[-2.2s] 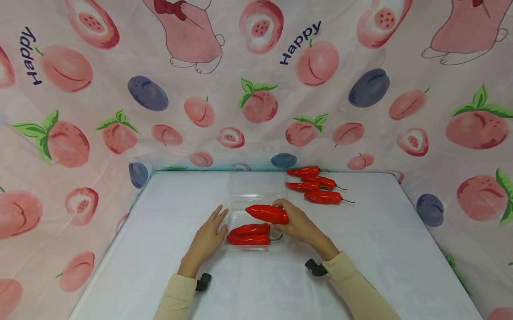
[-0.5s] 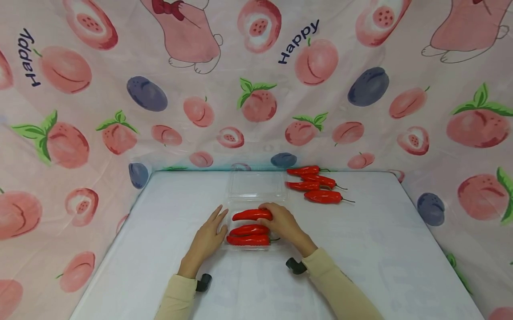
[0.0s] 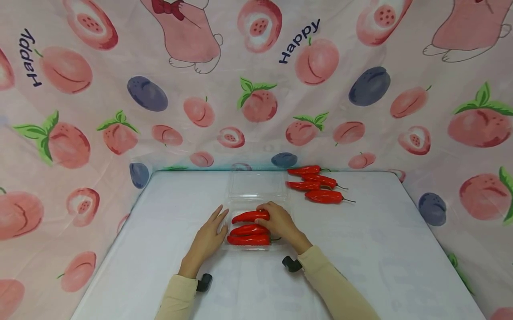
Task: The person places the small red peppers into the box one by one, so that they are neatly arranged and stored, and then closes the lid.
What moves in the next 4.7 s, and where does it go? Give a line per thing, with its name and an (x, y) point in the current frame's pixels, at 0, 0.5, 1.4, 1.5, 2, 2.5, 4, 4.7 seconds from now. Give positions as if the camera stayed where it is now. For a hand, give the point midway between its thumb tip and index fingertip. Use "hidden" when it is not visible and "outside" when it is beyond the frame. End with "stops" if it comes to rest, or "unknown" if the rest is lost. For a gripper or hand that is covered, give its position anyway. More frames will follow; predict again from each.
right hand: (258, 216) (257, 217) (256, 214) (257, 213) (260, 208) (267, 209) (302, 205) (317, 198)

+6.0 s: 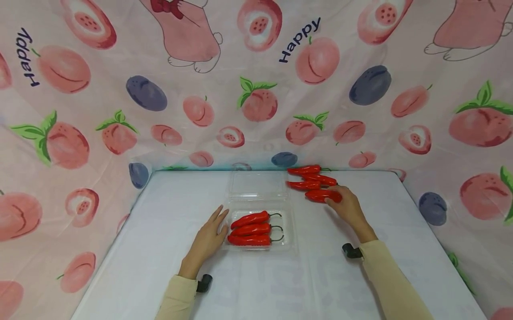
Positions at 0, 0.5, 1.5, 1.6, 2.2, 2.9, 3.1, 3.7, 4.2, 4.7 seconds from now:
red pepper: (323, 196) (322, 196) (322, 200) (322, 200) (322, 199) (318, 197) (317, 197) (313, 195) (309, 194) (302, 196)
right hand: (329, 194) (327, 195) (326, 202) (326, 202) (327, 201) (322, 198) (320, 198) (315, 197) (312, 196) (305, 197)

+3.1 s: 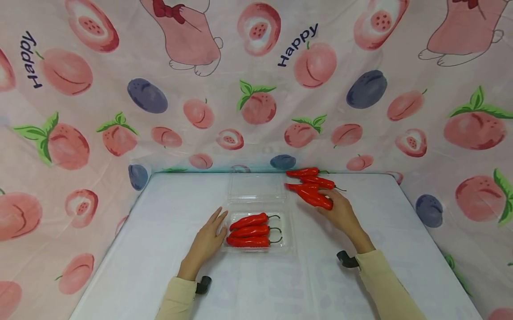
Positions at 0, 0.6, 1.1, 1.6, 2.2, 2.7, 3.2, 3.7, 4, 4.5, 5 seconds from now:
red pepper: (315, 198) (311, 197) (307, 196) (300, 197) (289, 200) (280, 202) (273, 204) (266, 206) (263, 206) (258, 208) (255, 209)
right hand: (318, 200) (314, 199) (311, 198) (303, 198) (295, 200) (286, 202) (280, 205) (273, 206) (272, 206) (267, 207) (263, 208)

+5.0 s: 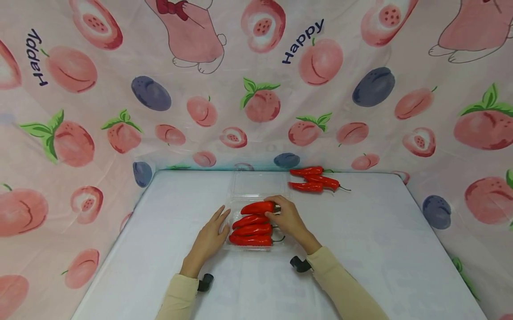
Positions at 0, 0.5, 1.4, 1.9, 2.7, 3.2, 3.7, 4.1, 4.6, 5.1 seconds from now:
right hand: (266, 207) (265, 206) (264, 206) (266, 205) (265, 205) (269, 202) (278, 198) (285, 197) (293, 197) (299, 198)

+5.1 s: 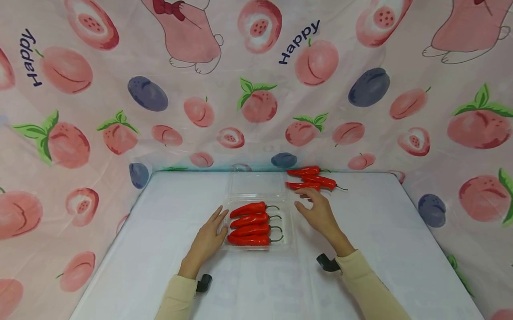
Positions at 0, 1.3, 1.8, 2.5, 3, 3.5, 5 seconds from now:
right hand: (296, 198) (314, 193) (316, 188) (314, 185) (311, 189) (309, 192) (313, 193)

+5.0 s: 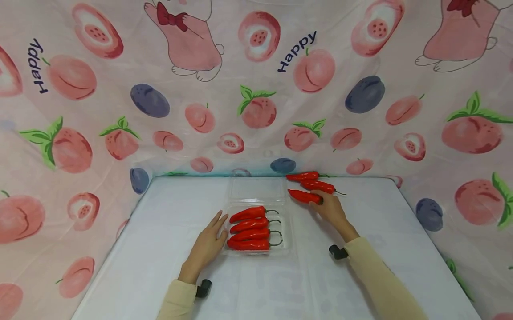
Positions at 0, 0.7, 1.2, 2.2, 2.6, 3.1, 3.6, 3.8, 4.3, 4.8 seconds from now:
red pepper: (305, 196) (310, 195) (308, 195) (292, 204) (285, 206) (276, 209) (266, 211) (262, 215) (257, 220) (254, 221)
right hand: (312, 198) (317, 196) (315, 198) (300, 204) (293, 207) (285, 210) (276, 211) (271, 215) (266, 217) (263, 219)

